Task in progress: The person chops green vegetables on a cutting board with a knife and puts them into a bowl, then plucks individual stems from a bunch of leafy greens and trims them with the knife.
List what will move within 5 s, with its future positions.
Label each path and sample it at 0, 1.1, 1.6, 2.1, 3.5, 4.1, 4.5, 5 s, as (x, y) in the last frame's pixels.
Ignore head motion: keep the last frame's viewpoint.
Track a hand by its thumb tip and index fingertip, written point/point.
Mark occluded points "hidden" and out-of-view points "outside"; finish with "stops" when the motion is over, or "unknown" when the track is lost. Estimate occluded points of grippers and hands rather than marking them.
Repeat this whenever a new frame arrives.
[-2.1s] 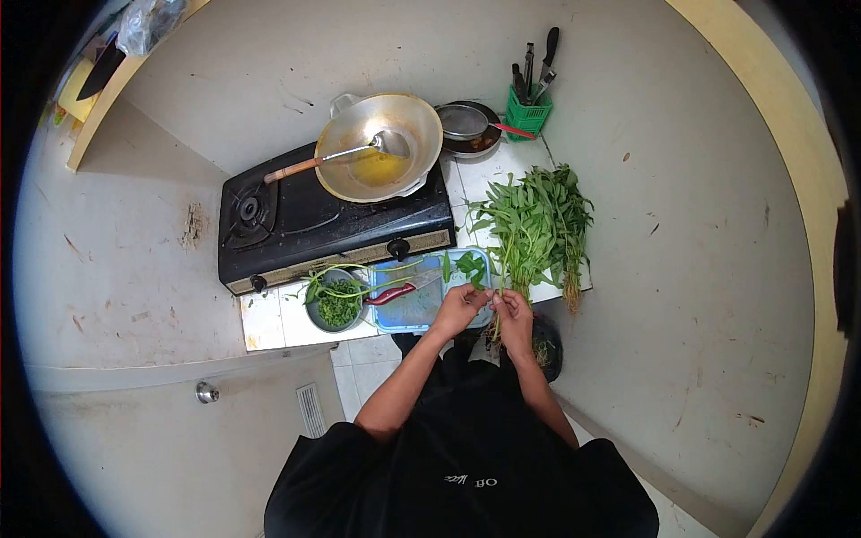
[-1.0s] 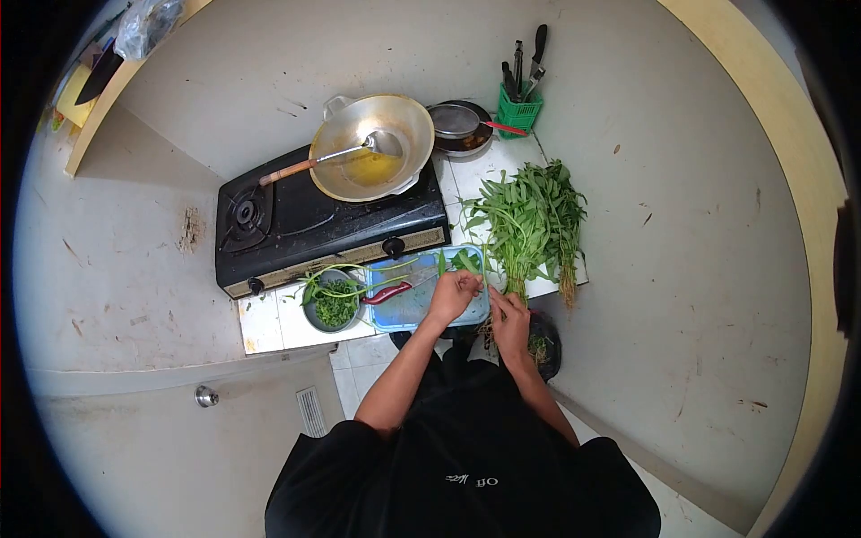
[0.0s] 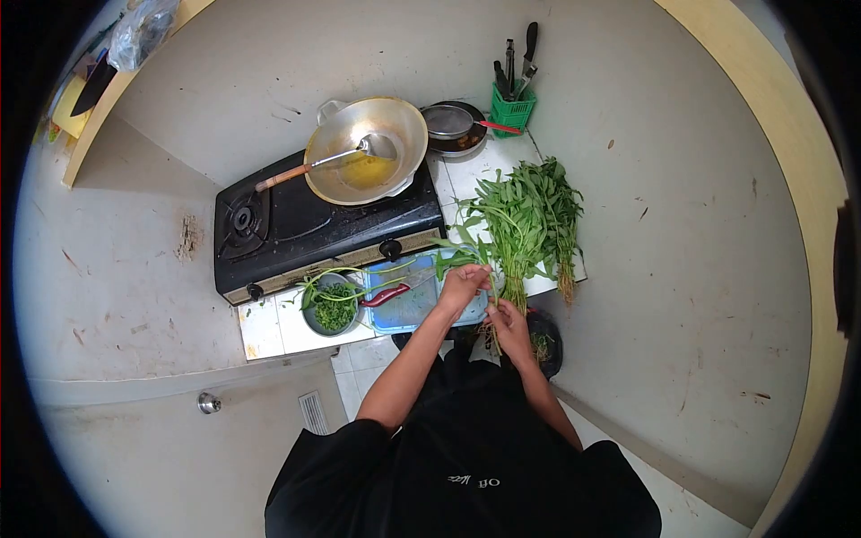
leafy green stem: (492, 286) (487, 284) (490, 285) (492, 285) (486, 294) (478, 293) (490, 296) (460, 296)
left hand: (488, 264)/(490, 271) (477, 252)/(481, 263) (447, 243)/(452, 253) (471, 263)/(474, 264) (472, 256)/(473, 270) (461, 255)/(451, 263) (455, 254)/(451, 264) (418, 264)/(434, 280)
right hand: (490, 304)/(488, 297) (498, 293)/(492, 295) (495, 301)/(490, 302) (498, 300)/(495, 301) (496, 307)/(493, 305) (486, 306)/(484, 304) (499, 311)/(497, 309) (475, 302)/(470, 301)

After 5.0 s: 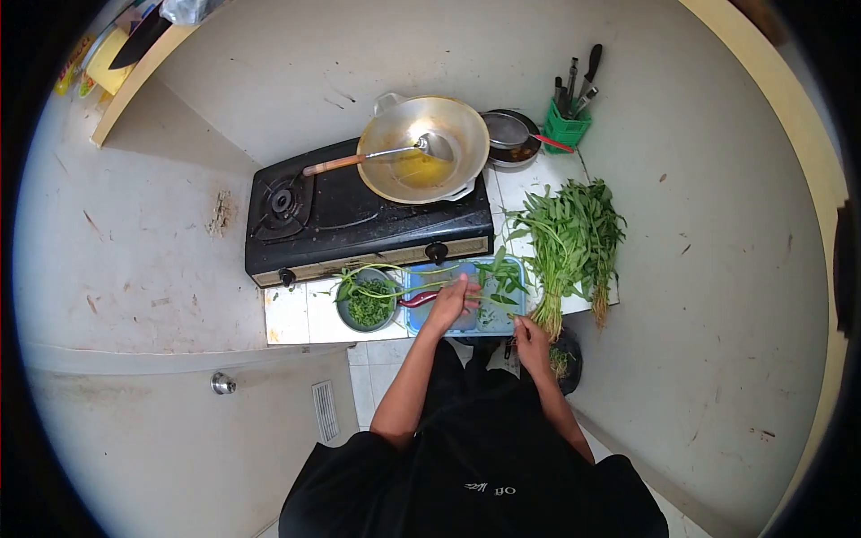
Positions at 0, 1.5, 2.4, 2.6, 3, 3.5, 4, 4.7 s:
leafy green stem: (503, 308) (383, 307) hidden hidden hidden hidden hidden hidden
long leafy green stem: (389, 266) (389, 266) (399, 261) (406, 256) (414, 266) (423, 251) (448, 247) (510, 292)
left hand: (466, 272)/(479, 289) (366, 308)/(372, 314) (363, 273)/(373, 276) (364, 272)/(372, 275) (364, 276)/(372, 272) (365, 273)/(369, 274) (362, 281)/(350, 275) (505, 290)/(511, 291)
right hand: (517, 315)/(511, 314) (401, 295)/(399, 292) (399, 257)/(395, 261) (415, 257)/(411, 261) (428, 268)/(428, 270) (444, 259)/(440, 262) (456, 278)/(454, 276) (518, 313)/(506, 306)

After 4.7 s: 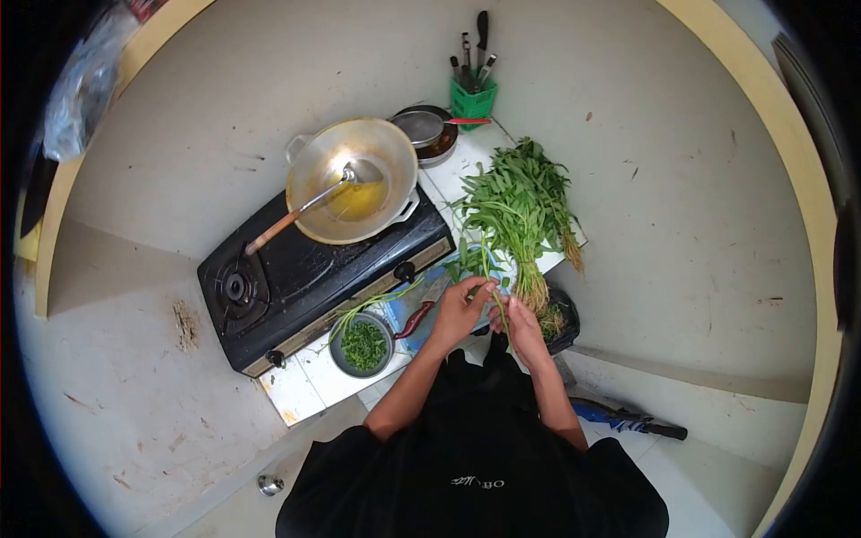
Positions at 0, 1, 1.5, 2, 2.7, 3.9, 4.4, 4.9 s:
long leafy green stem: (488, 278) (511, 268) (506, 266) (507, 271) stops
left hand: (491, 283)/(495, 280) (515, 270)/(513, 281) (497, 262)/(494, 271) (478, 258)/(476, 260) (502, 248)/(503, 253) (507, 250)/(509, 255) (512, 256)/(514, 263) (481, 255)/(485, 260)
right hand: (510, 297)/(495, 295) (525, 278)/(522, 284) (522, 279)/(519, 285) (529, 283)/(523, 289) (526, 287)/(522, 293) (531, 292)/(524, 300) (530, 275)/(523, 286) (534, 281)/(528, 294)

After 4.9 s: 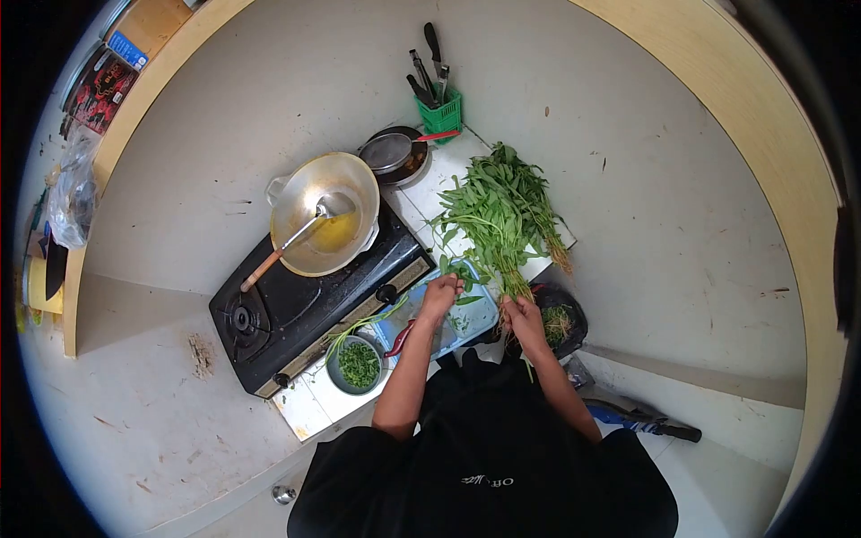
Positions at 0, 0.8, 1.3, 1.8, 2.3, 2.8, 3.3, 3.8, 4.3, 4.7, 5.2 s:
long leafy green stem: (491, 285) (486, 290) (488, 290) (490, 291) (487, 294) (485, 295) (490, 296) (486, 297) stops
left hand: (456, 271)/(462, 275) (460, 279)/(460, 275) (447, 271)/(448, 268) (462, 270)/(470, 295) (477, 277)/(478, 283) (476, 282)/(475, 283) (443, 279)/(446, 286) (473, 284)/(471, 277) (466, 285)/(465, 283) (446, 278)/(446, 269) (478, 293)/(473, 283)
right hand: (506, 294)/(503, 307) (493, 301)/(491, 312) (503, 302)/(503, 315) (501, 301)/(500, 303) (492, 305)/(489, 305) (493, 297)/(486, 300) (501, 301)/(496, 303) (493, 302)/(489, 302) (485, 305)/(480, 307) (496, 304)/(488, 305) (494, 302)/(485, 304)

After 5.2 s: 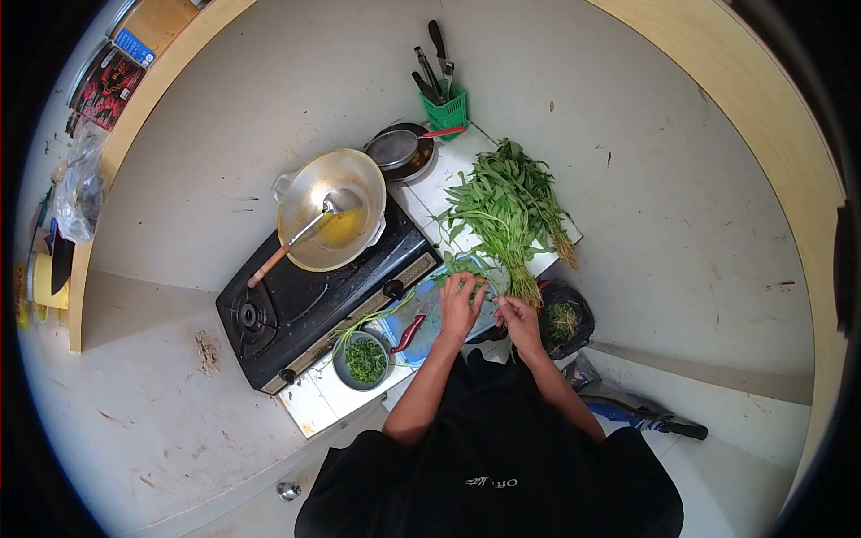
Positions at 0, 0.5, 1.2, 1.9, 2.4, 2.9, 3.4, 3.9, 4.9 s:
knife with red handle: (420, 319) (420, 319) (420, 319) (420, 319) (420, 319) (420, 319) (422, 322) (441, 314) (477, 318)
long leafy green stem: (490, 297) (482, 298) (478, 300) (368, 346) (379, 350) (391, 334) (375, 332) (372, 337) (415, 338)
left hand: (484, 287)/(480, 277) (470, 276)/(468, 273) (450, 293)/(455, 286) (329, 345)/(333, 343) (318, 346)/(310, 345) (386, 342)/(382, 336) (368, 337)/(368, 332) (364, 344)/(365, 339) (412, 343)/(411, 340)
right hand: (501, 296)/(492, 298) (493, 300)/(484, 303) (490, 303)/(486, 303) (399, 339)/(390, 320) (402, 324)/(397, 321) (409, 327)/(399, 319) (406, 325)/(431, 308) (427, 317)/(431, 314) (463, 328)/(466, 320)

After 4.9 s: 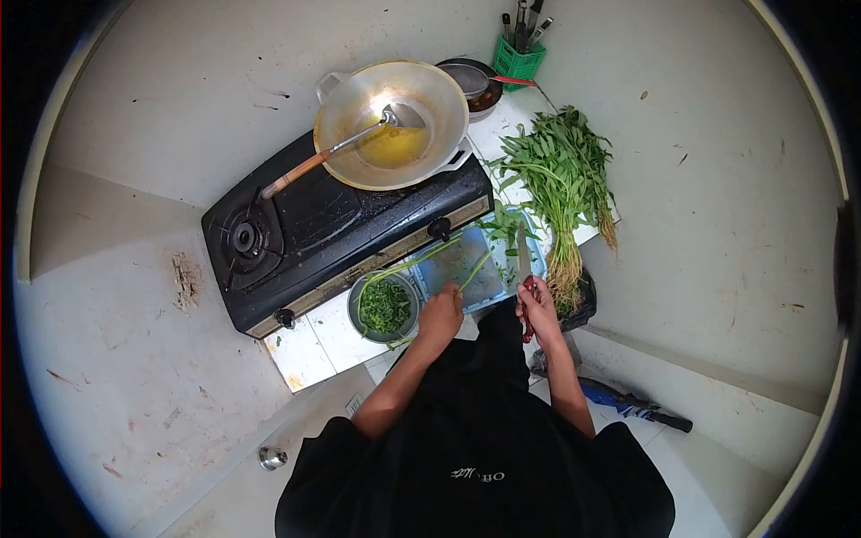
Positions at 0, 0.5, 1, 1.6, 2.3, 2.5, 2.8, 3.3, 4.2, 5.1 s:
knife with red handle: (526, 276) (507, 289) (491, 299) (490, 301) (487, 304) (485, 305) (482, 299) (506, 292) (486, 302) (488, 302)
long leafy green stem: (461, 288) (459, 280) (463, 277) (463, 279) (456, 280) (456, 282) (457, 281) (427, 315) (457, 279) (459, 277)
left hand: (459, 293)/(455, 289) (465, 278)/(463, 274) (468, 278)/(466, 274) (467, 279)/(467, 274) (465, 282)/(466, 277) (464, 282)/(465, 277) (464, 282)/(465, 277) (464, 282)/(468, 271) (456, 281)/(455, 275) (456, 276)/(457, 275)
right hand: (519, 284)/(520, 276) (509, 307)/(513, 288) (497, 318)/(500, 300) (496, 317)/(497, 300) (493, 324)/(496, 307) (493, 324)/(493, 307) (490, 316)/(489, 295) (507, 314)/(515, 296) (495, 327)/(497, 307) (494, 324)/(495, 300)

